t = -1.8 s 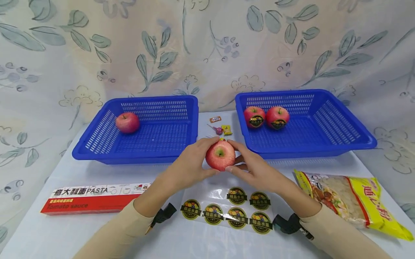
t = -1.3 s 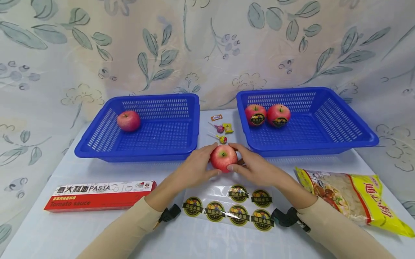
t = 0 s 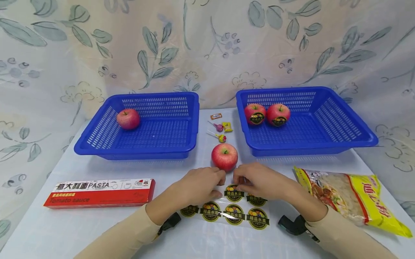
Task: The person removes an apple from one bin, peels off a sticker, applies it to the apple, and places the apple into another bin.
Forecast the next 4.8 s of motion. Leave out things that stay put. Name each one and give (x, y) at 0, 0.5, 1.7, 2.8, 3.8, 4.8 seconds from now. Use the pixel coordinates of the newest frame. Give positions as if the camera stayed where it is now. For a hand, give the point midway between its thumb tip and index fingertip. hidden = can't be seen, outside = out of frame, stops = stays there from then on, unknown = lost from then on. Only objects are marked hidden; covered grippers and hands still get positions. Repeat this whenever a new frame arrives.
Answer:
red apple: (224, 157) (224, 157) (225, 155) (224, 155) (227, 164) (297, 99)
round black and gold sticker: (233, 193) (229, 182) (226, 166) (226, 163) (229, 174) (299, 106)
left hand: (222, 193) (211, 195) (222, 161) (222, 156) (214, 157) (255, 135)
right hand: (238, 190) (236, 180) (230, 158) (228, 155) (231, 164) (300, 100)

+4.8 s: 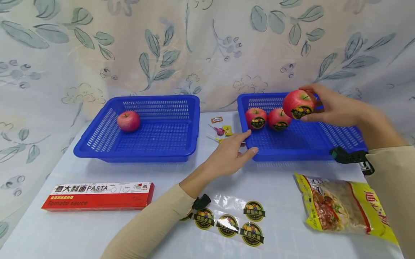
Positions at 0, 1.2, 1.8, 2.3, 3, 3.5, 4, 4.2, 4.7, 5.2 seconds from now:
red apple: (298, 104) (303, 118) stops
red apple: (128, 121) (128, 121) (128, 121) (128, 121) (129, 121) (130, 123) (137, 119) (152, 120) (197, 142) (223, 163)
round black and gold sticker: (301, 112) (306, 122) stops
left hand: (255, 139) (249, 143) (179, 123) (141, 109) (128, 115) (130, 121) (140, 118) (153, 121) (197, 144) (223, 163)
right hand: (301, 105) (305, 109) (258, 117) (216, 139) (191, 138) (191, 140) (191, 138) (196, 138) (209, 143) (229, 163)

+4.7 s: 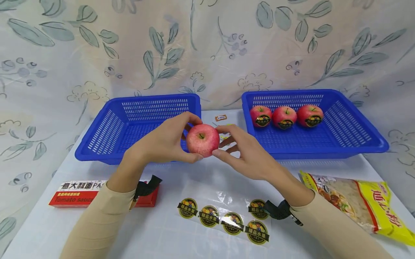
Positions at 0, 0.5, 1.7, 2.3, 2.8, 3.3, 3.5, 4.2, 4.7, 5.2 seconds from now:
red apple: (203, 140) (228, 162) (233, 163) stops
round black and gold sticker: (258, 209) (258, 209) (258, 209) (258, 209) (258, 209) (258, 206) (256, 206) (252, 189) (237, 179) (235, 176)
left hand: (203, 142) (229, 162) (243, 194) (247, 209) (249, 207) (247, 209) (243, 204) (241, 195) (230, 179) (228, 173)
right hand: (215, 141) (234, 161) (252, 173) (262, 191) (263, 199) (262, 206) (263, 201) (257, 188) (243, 179) (243, 175)

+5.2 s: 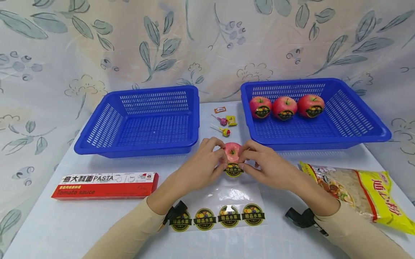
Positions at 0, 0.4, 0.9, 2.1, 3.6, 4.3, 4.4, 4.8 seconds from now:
red apple: (232, 155) (232, 154) (231, 152) (232, 153) (230, 154) (249, 170) (254, 165) (274, 130)
round black and gold sticker: (233, 169) (234, 167) (237, 161) (233, 166) (229, 163) (252, 183) (258, 178) (279, 140)
left hand: (226, 166) (227, 164) (225, 161) (227, 159) (226, 160) (227, 154) (231, 152) (243, 142)
right hand: (241, 168) (242, 164) (241, 157) (239, 153) (233, 156) (252, 172) (258, 167) (276, 131)

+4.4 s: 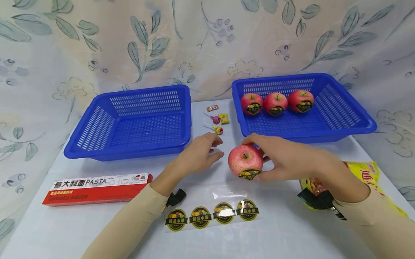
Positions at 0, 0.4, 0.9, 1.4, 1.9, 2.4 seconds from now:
red apple: (246, 162) (263, 127) (265, 104) (258, 104) (257, 114) hidden
round black and gold sticker: (250, 174) (269, 137) (269, 110) (262, 107) (261, 119) hidden
left hand: (223, 150) (235, 139) (244, 123) stops
right hand: (249, 164) (265, 127) (267, 104) (260, 102) (257, 113) unknown

